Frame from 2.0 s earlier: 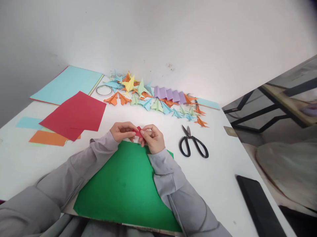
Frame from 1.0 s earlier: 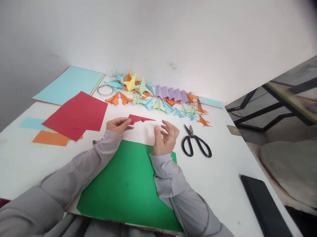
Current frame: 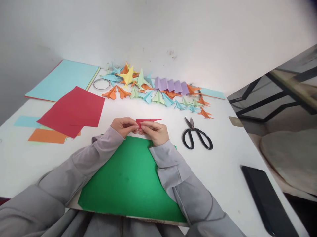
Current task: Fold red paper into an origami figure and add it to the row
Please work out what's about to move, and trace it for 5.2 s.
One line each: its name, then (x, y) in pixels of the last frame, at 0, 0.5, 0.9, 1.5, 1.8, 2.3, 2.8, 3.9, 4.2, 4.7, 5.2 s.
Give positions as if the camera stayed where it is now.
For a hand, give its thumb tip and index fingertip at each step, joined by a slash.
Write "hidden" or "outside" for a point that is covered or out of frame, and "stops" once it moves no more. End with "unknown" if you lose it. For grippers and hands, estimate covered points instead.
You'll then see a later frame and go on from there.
red origami figure: (145, 122) (145, 122) (144, 123) (143, 122) (143, 123) (143, 123) (142, 121) (142, 125) (140, 121) (137, 129) (137, 128)
left hand: (140, 127)/(138, 127) (140, 127)/(138, 128) (141, 126)/(138, 126) (141, 126)/(137, 126) (141, 126)/(137, 126) (140, 126)/(137, 126) (141, 128)/(136, 126) (140, 132)/(139, 126) (134, 123)/(134, 120) (133, 125)/(131, 124) (141, 126)/(138, 124)
right hand: (141, 127)/(140, 123) (141, 128)/(141, 124) (141, 127)/(141, 123) (139, 127)/(140, 124) (140, 128)/(141, 124) (139, 128)/(140, 124) (141, 126)/(141, 122) (144, 124)/(154, 107) (151, 120)/(151, 112) (144, 131)/(139, 126) (139, 130)/(141, 130)

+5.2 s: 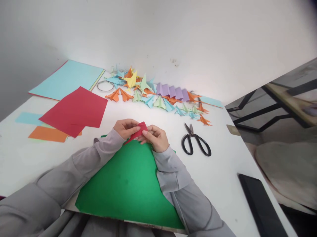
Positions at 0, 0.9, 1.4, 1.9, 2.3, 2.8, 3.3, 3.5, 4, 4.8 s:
red origami figure: (139, 131) (138, 136) (138, 136) (137, 137) (136, 138) (143, 125) (131, 131) (131, 131) (131, 131) (134, 130)
left hand: (143, 129)/(140, 127) (142, 132)/(140, 130) (142, 132)/(139, 131) (142, 132)/(141, 130) (141, 133)/(140, 131) (130, 117)/(141, 118) (142, 130)/(141, 128) (141, 130)/(141, 130) (140, 130)/(140, 130) (140, 126)/(138, 126)
right hand: (141, 133)/(143, 133) (141, 132)/(142, 130) (143, 131)/(142, 129) (143, 131)/(144, 129) (143, 133)/(144, 131) (150, 127)/(152, 126) (142, 132)/(143, 131) (143, 132)/(143, 131) (143, 134)/(139, 132) (146, 128)/(144, 131)

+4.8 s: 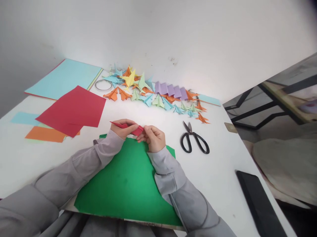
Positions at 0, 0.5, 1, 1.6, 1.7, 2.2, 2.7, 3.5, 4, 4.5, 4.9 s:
red origami figure: (133, 129) (130, 130) (131, 129) (131, 129) (131, 129) (132, 129) (131, 129) (131, 129) (130, 129) (132, 126) (138, 120)
left hand: (139, 125)/(137, 125) (142, 126)/(137, 126) (139, 125)/(137, 122) (139, 125)/(137, 124) (139, 125)/(137, 125) (139, 125)/(137, 124) (140, 124)/(137, 125) (139, 124)/(137, 122) (139, 128)/(136, 122) (141, 127)/(136, 117) (136, 123)/(122, 104)
right hand: (145, 127)/(142, 130) (141, 128)/(140, 132) (143, 128)/(141, 132) (142, 128)/(140, 132) (142, 128)/(140, 132) (144, 126)/(141, 133) (140, 128)/(140, 131) (140, 129)/(140, 131) (140, 131)/(139, 133) (143, 127)/(143, 130) (148, 125)/(147, 125)

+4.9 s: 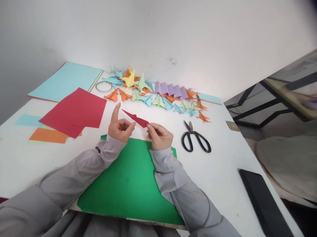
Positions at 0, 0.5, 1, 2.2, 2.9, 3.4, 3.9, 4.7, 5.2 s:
left hand: (136, 123)/(123, 104) (139, 127)/(141, 124) (140, 128)/(140, 128) (142, 128)/(141, 129) (141, 126)/(139, 127) stops
right hand: (148, 125)/(147, 124) (145, 128)/(142, 126) (142, 128)/(142, 126) (142, 128)/(143, 128) (141, 129)/(143, 129) (141, 130)/(144, 131) (141, 130)/(144, 131) (141, 129)/(145, 129) (140, 130)/(144, 129)

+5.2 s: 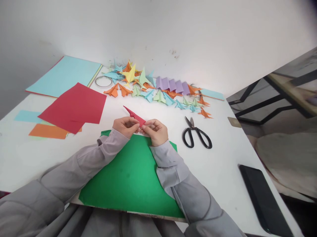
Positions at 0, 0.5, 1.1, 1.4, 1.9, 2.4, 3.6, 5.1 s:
red origami figure: (138, 118) (138, 119) (138, 120) (137, 117) (140, 119) (137, 124) (136, 137) (146, 125)
left hand: (141, 124)/(139, 123) (141, 124)/(139, 123) (141, 122)/(139, 121) (142, 124)/(139, 121) (143, 128)/(141, 129) (138, 120)/(135, 119) (136, 117)/(134, 124) (139, 122)/(139, 120)
right hand: (141, 126)/(145, 125) (142, 127)/(143, 121) (142, 126)/(143, 120) (141, 126)/(143, 120) (144, 121)/(141, 124) (141, 126)/(138, 126) (131, 128)/(133, 138) (142, 122)/(143, 128)

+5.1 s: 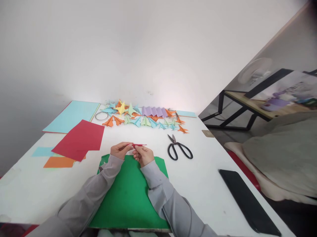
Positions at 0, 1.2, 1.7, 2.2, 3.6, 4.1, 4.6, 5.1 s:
left hand: (131, 145)/(132, 143) (133, 148)/(133, 147) (137, 156)/(133, 150) (133, 149)/(130, 148) (124, 141)/(128, 143) (134, 152)/(131, 154) (135, 153)/(130, 154) (132, 148)/(130, 147)
right hand: (134, 145)/(136, 149) (135, 154)/(135, 151) (136, 159)/(134, 155) (136, 158)/(131, 153) (137, 158)/(133, 155) (136, 155)/(133, 153) (132, 158)/(134, 156) (133, 152)/(136, 151)

